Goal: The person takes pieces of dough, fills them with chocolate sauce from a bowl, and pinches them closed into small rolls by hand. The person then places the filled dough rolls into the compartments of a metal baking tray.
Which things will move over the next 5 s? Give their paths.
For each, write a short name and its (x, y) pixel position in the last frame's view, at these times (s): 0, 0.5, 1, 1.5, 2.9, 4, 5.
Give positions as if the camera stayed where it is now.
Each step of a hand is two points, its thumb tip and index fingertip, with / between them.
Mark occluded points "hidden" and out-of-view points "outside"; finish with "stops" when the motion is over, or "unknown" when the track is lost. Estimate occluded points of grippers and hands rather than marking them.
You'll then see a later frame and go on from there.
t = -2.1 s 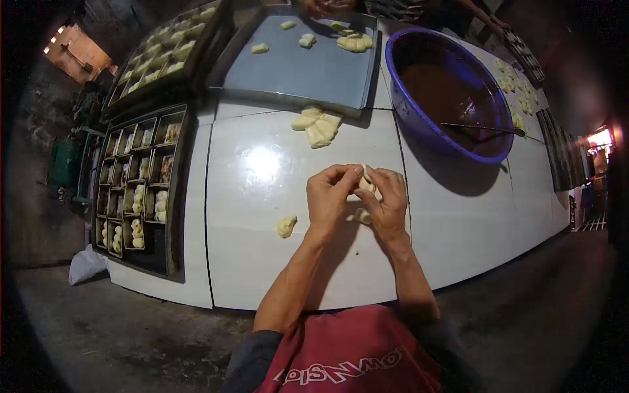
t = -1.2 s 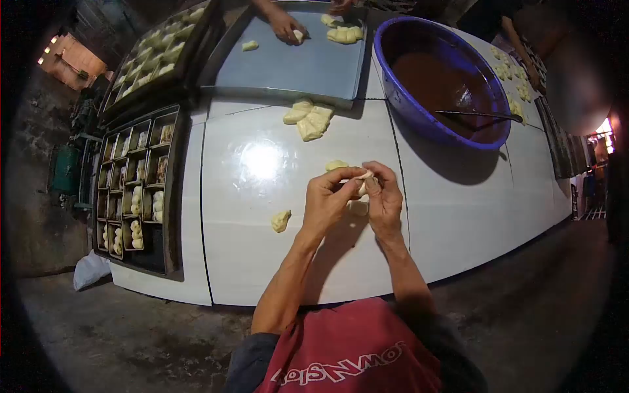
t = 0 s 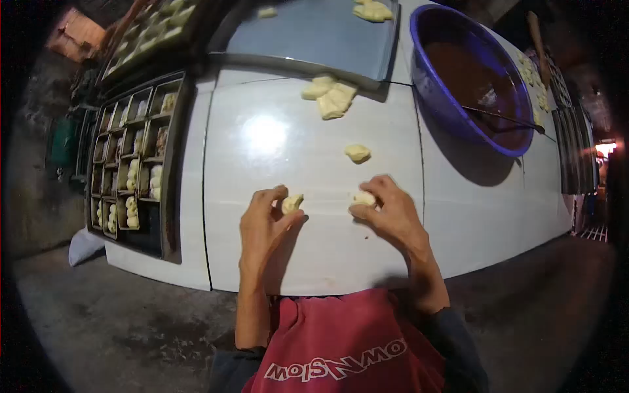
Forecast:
small dough roll: (364, 200) (367, 201) (367, 201) (367, 201) (367, 201) (367, 201) (335, 205)
small dough roll: (371, 209) (371, 209) (371, 209) (371, 209) (371, 209) (371, 209) (330, 218)
pale dough piece: (358, 153) (351, 167) (374, 176) (473, 129) (390, 148) (384, 175) (335, 195)
left hand: (300, 211)/(284, 188) (331, 201)/(307, 170) (372, 181)/(325, 134) (419, 200)/(390, 151) (377, 148)/(378, 140) (381, 169)/(380, 166) (342, 212)/(324, 184)
right hand: (358, 209)/(367, 189) (347, 162)/(347, 158) (373, 170)/(375, 162) (488, 127)/(486, 112) (387, 166)/(397, 136) (382, 167)/(389, 159) (339, 193)/(334, 192)

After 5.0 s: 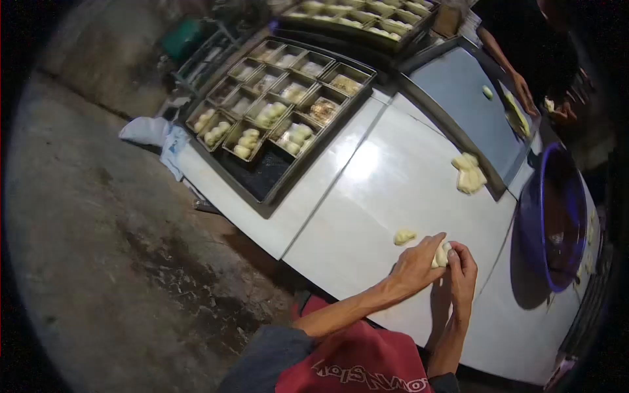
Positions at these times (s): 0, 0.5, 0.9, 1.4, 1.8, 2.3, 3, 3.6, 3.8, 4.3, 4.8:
small dough roll: (440, 255) (232, 108) (245, 102) (242, 104) stops
small dough roll: (436, 262) (224, 113) (240, 103) hidden hidden hidden hidden hidden hidden hidden hidden
pale dough piece: (445, 249) (238, 101) (248, 100) hidden hidden hidden hidden hidden hidden hidden hidden
pale dough piece: hidden hidden hidden hidden hidden hidden (499, 263) (502, 273) (519, 279) (529, 243) (549, 245)
left hand: (442, 263)/(442, 236) (240, 112)/(235, 100) (248, 104)/(240, 99) (286, 107)/(277, 85) (461, 188)/(465, 170) (468, 198)/(481, 183) (474, 213)/(482, 202) (507, 263)/(511, 239) (529, 297)/(538, 253) (502, 264)/(503, 252) (523, 259)/(521, 254)
right hand: (452, 249)/(446, 246) (237, 97)/(243, 90) (272, 97)/(278, 92) (477, 175)/(485, 186) (489, 203)/(494, 199) (479, 203)/(482, 203) (508, 258)/(506, 252) (504, 273)/(508, 270) (531, 278)/(530, 273) (531, 245)/(532, 246) (561, 230)/(556, 230)

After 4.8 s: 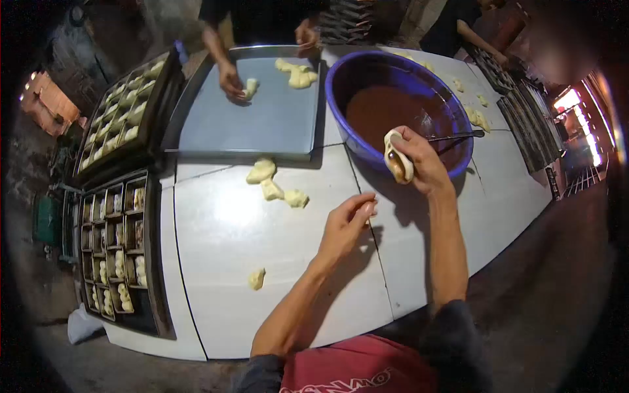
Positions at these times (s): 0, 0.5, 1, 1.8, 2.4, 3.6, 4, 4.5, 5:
pale dough piece: (397, 157) (312, 225) (288, 243) (297, 258) (306, 261) stops
pale dough piece: (296, 198) (296, 198) (296, 198) (296, 198) (293, 195) (407, 157) (391, 157) (375, 186) (309, 214)
left hand: (370, 204)/(372, 195) (292, 229)/(297, 222) (276, 232)/(277, 225) (286, 252)/(296, 250) (284, 254)/(273, 235) (370, 233)/(349, 199) (343, 225)/(339, 215) (358, 192)/(372, 186) (296, 218)/(298, 210)
right hand: (393, 135)/(390, 139) (310, 241)/(311, 215) (282, 252)/(280, 239) (289, 266)/(294, 253) (290, 198)/(291, 189) (412, 143)/(410, 140) (387, 159)/(388, 157) (379, 162)/(375, 159) (306, 229)/(307, 212)

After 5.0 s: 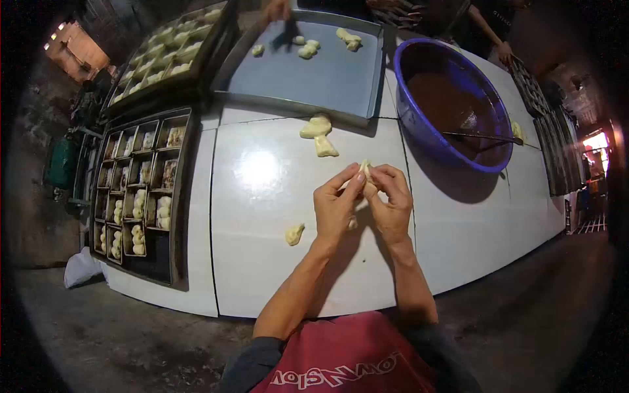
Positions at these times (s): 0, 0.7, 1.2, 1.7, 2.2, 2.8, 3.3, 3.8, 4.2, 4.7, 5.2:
pale dough piece: (366, 175) (360, 181) (352, 199) (344, 202) stops
pale dough piece: (325, 147) (325, 147) (325, 147) (320, 144) (381, 171) (384, 192) (457, 131) (440, 138) (450, 140) (360, 177) (356, 179)
left hand: (360, 174)/(360, 168) (355, 187)/(356, 177) (343, 193)/(348, 194) (303, 146)/(297, 133) (296, 152)/(287, 137) (373, 178)/(360, 151) (408, 195)/(393, 167) (356, 195)/(353, 188) (371, 203)/(368, 173) (338, 172)/(342, 172) (354, 169)/(352, 163)
right hand: (366, 187)/(371, 171) (363, 191)/(363, 181) (347, 199)/(350, 185) (316, 155)/(324, 137) (395, 160)/(382, 155) (381, 195)/(391, 184) (470, 119)/(464, 118) (437, 138)/(437, 140) (462, 118)/(456, 120) (376, 183)/(373, 165) (356, 178)/(353, 175)

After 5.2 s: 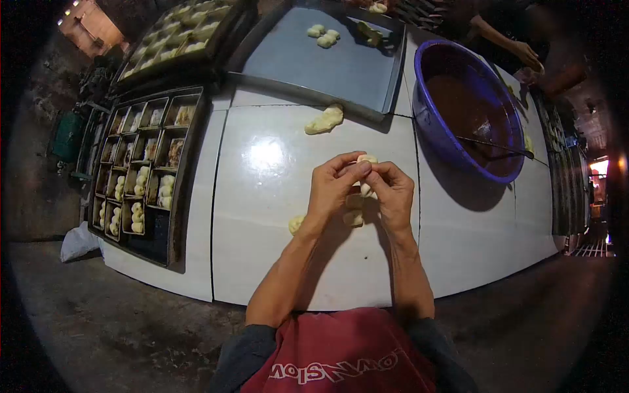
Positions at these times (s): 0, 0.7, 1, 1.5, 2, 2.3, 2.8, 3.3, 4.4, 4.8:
large lump of dough: (324, 120) (324, 120) (324, 120) (324, 120) (324, 120) (324, 120) (324, 120) (324, 120) (351, 158) (376, 199)
pale dough piece: (354, 218) (354, 218) (354, 218) (353, 218) (322, 219) (301, 219) (105, 180) hidden hidden hidden
pale dough piece: (355, 202) (355, 205) (355, 206) (355, 207) (322, 205) (298, 204) (108, 169) hidden hidden hidden
pale dough piece: (367, 174) (362, 182) (356, 187) (354, 199) (352, 199) (293, 192) (101, 164) hidden (107, 177) (107, 177)
left hand: (366, 164)/(365, 157) (363, 181)/(365, 172) (350, 173)/(352, 172) (349, 225)/(331, 190) (340, 226)/(327, 183) (259, 228)/(251, 199) (119, 258)/(117, 249) (114, 259)/(113, 251) (291, 193)/(285, 175) (374, 207)/(378, 194)
right hand: (367, 173)/(364, 170) (369, 169)/(372, 171) (355, 187)/(359, 170) (362, 193)/(362, 192) (344, 209)/(351, 193) (283, 208)/(285, 191) (96, 173)/(106, 162) (100, 175)/(104, 169) (360, 152)/(368, 137) (381, 205)/(387, 199)

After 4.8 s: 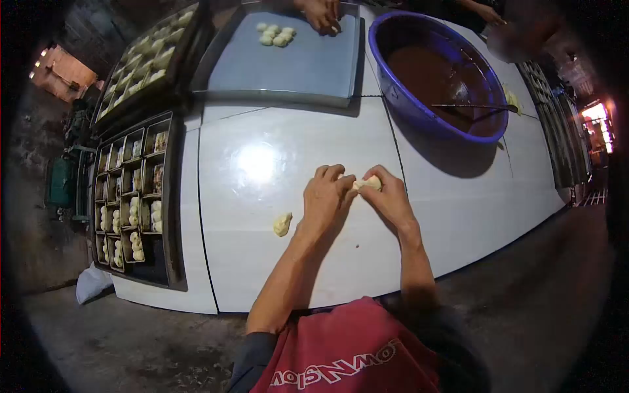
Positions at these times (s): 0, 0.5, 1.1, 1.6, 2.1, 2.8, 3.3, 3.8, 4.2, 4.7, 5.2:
large lump of dough: (355, 185) (340, 178) (340, 178) (340, 178) (340, 178) (340, 178) (340, 178) (340, 178) (340, 178) (338, 177) (353, 183)
pale dough piece: (371, 184) (407, 197) (414, 186) (433, 98) (448, 104) (364, 164) (337, 187) (331, 201) (323, 209) (335, 217) (335, 217)
left hand: (353, 194)/(355, 179) (390, 214)/(374, 174) (434, 208)/(412, 147) (395, 177)/(389, 161) (405, 175)/(402, 164) (347, 164)/(349, 159) (329, 166)/(333, 164) (325, 196)/(329, 188) (312, 198)/(321, 201) (329, 215)/(324, 196) (338, 188)/(334, 169)
right hand: (361, 190)/(366, 183) (410, 197)/(409, 184) (418, 200)/(404, 190) (431, 97)/(430, 98) (445, 88)/(442, 94) (355, 180)/(368, 146) (339, 184)/(334, 177) (335, 186)/(339, 181) (322, 212)/(325, 205) (340, 179)/(343, 169) (351, 191)/(356, 179)

